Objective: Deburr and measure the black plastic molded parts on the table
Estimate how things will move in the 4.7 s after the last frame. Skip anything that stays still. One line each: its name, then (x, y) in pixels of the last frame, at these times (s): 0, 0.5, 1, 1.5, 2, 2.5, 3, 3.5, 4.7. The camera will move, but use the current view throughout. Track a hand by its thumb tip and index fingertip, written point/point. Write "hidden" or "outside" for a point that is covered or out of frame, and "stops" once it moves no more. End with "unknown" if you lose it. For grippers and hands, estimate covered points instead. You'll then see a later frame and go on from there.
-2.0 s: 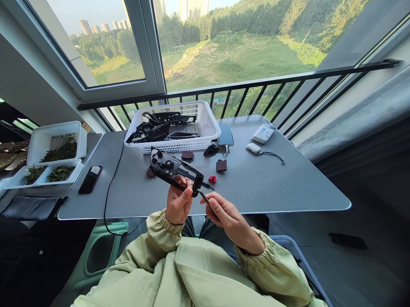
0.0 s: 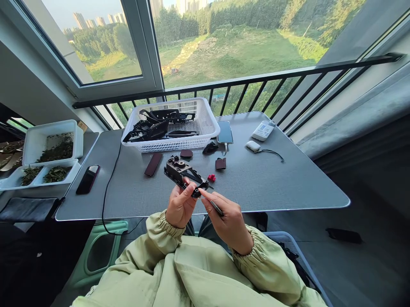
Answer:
black plastic molded frame part: (184, 175) (179, 173) (198, 174) (207, 168) (194, 167) (186, 167) (186, 165) (201, 173) (205, 173)
flat metal file with yellow-black handle: (217, 208) (222, 216) (223, 202) (219, 200) (219, 200) (203, 195) (204, 194) (210, 192) (215, 197)
left hand: (194, 184)/(189, 182) (190, 184)/(185, 181) (196, 190)/(199, 181) (193, 185)/(195, 184) (190, 183)/(188, 183) (192, 188)/(193, 186) (194, 189)/(194, 186) (196, 184)/(187, 183) (193, 183)/(186, 183)
right hand: (205, 201)/(194, 190) (205, 202)/(195, 201) (213, 182)/(210, 192) (208, 183)/(213, 197) (221, 185)/(204, 198) (205, 192)/(206, 204) (207, 192)/(206, 203) (212, 193)/(210, 197) (207, 193)/(206, 198)

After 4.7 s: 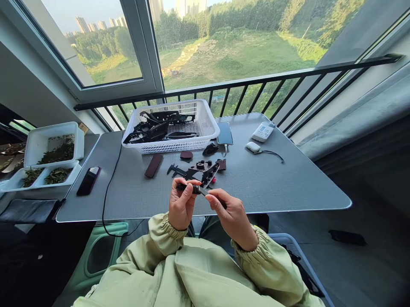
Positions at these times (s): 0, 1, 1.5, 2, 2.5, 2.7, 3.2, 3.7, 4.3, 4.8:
black plastic molded frame part: (204, 175) (225, 178) (225, 177) (218, 178) (206, 173) (205, 173) stops
flat metal file with yellow-black handle: (215, 199) (217, 191) (217, 191) (210, 191) (209, 197) (210, 196) (212, 197) (214, 199) (216, 197) (211, 189)
left hand: (192, 185)/(185, 184) (186, 180)/(194, 188) (201, 191)/(195, 189) (197, 186)/(187, 188) (188, 190)/(186, 190) (189, 191)/(187, 191) (187, 189)/(185, 190) (194, 193)/(185, 192) (192, 193)/(186, 192) (190, 186)/(179, 187)
right hand: (206, 194)/(205, 200) (219, 188)/(206, 188) (218, 188)/(207, 187) (212, 190)/(202, 189) (203, 194)/(205, 198) (202, 195)/(204, 198) (205, 195)/(206, 200) (206, 196)/(207, 202) (207, 195)/(208, 201) (213, 190)/(211, 195)

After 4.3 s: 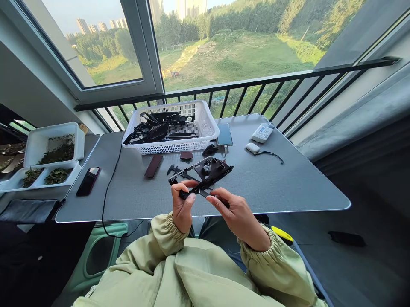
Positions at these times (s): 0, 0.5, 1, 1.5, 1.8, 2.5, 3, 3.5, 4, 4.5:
black plastic molded frame part: (205, 175) (203, 176) (202, 177) (203, 176) (205, 178) (198, 177) (190, 181) (179, 184) stops
flat metal file with yellow-black handle: (215, 198) (211, 189) (215, 196) (213, 199) (221, 186) (218, 187) (209, 194) (208, 194) (212, 196) (214, 187)
left hand: (192, 194)/(186, 193) (190, 187)/(178, 188) (192, 190)/(181, 190) (191, 188)/(178, 188) (188, 185)/(174, 174) (187, 183)/(167, 172) (202, 189)/(201, 184) (196, 188)/(198, 184) (195, 190)/(200, 186) (192, 185)/(194, 183)
right hand: (206, 195)/(208, 202) (212, 190)/(211, 196) (207, 194)/(208, 200) (206, 195)/(208, 202) (223, 185)/(212, 185) (221, 187)/(207, 181) (211, 192)/(197, 188) (205, 194)/(205, 197) (205, 194)/(205, 199) (216, 189)/(212, 182)

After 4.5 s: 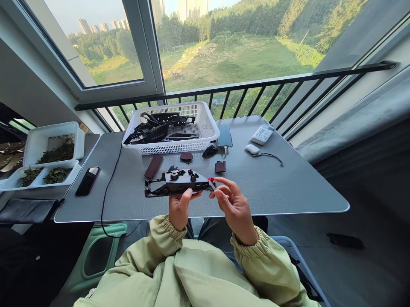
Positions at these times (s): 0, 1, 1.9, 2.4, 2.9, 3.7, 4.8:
black plastic molded frame part: (179, 183) (170, 185) (166, 188) (171, 179) (177, 173) (161, 175) (161, 179)
flat metal file with yellow-black handle: (214, 188) (210, 190) (210, 195) (206, 190) (211, 201) (210, 193) (212, 192)
left hand: (192, 186)/(194, 184) (196, 187)/(195, 186) (197, 189)/(194, 185) (191, 184)/(189, 181) stops
right hand: (216, 190)/(212, 183) (209, 193)/(208, 187) (207, 193)/(205, 190) (208, 193)/(201, 186) (211, 191)/(200, 192) (208, 193)/(207, 190) (210, 193)/(207, 188)

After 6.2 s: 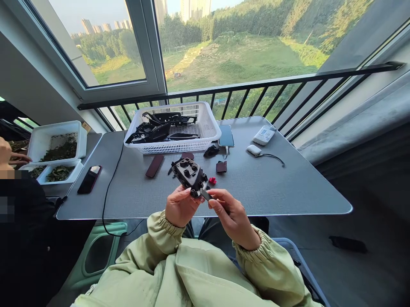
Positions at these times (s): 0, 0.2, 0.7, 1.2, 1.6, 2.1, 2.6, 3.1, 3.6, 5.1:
black plastic molded frame part: (191, 176) (192, 177) (192, 177) (193, 177) (198, 169) (212, 129) (199, 112) (190, 111) (191, 112) (184, 120)
flat metal file with yellow-black handle: (209, 199) (212, 204) (211, 203) (210, 193) (221, 190) (216, 148) (201, 133) stops
left hand: (193, 188)/(194, 185) (192, 189)/(194, 184) (192, 190)/(193, 185) (192, 190)/(194, 189) (194, 187)/(197, 185) (196, 144)/(192, 141) (192, 126)/(182, 133) (187, 124)/(183, 134) (187, 125)/(184, 135) (184, 125)/(177, 131)
right hand: (210, 200)/(203, 194) (209, 203)/(203, 199) (208, 203)/(203, 200) (212, 196)/(208, 192) (222, 180)/(211, 175) (218, 150)/(209, 146) (203, 131)/(197, 134) stops

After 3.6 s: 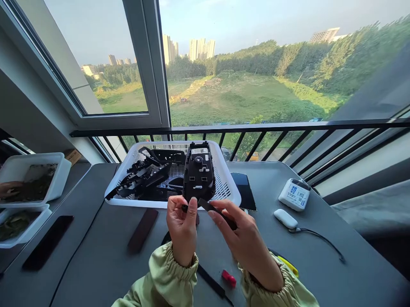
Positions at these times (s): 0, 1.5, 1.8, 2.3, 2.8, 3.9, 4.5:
black plastic molded frame part: (199, 174) (187, 186) (190, 184) (191, 184) (193, 185) (198, 186) (207, 186)
flat metal file with yellow-black handle: (217, 212) (219, 211) (219, 213) (221, 210) (222, 212) (219, 213) (225, 201)
left hand: (192, 198)/(186, 207) (188, 198)/(176, 202) (193, 202)/(184, 205) (194, 202)/(182, 204) (194, 199)/(171, 195) (193, 197)/(174, 192) (197, 198)/(180, 187)
right hand: (212, 209)/(208, 205) (213, 210)/(207, 203) (212, 209)/(207, 203) (212, 208)/(207, 201) (214, 209)/(209, 203) (215, 211)/(211, 210) (226, 204)/(219, 200)

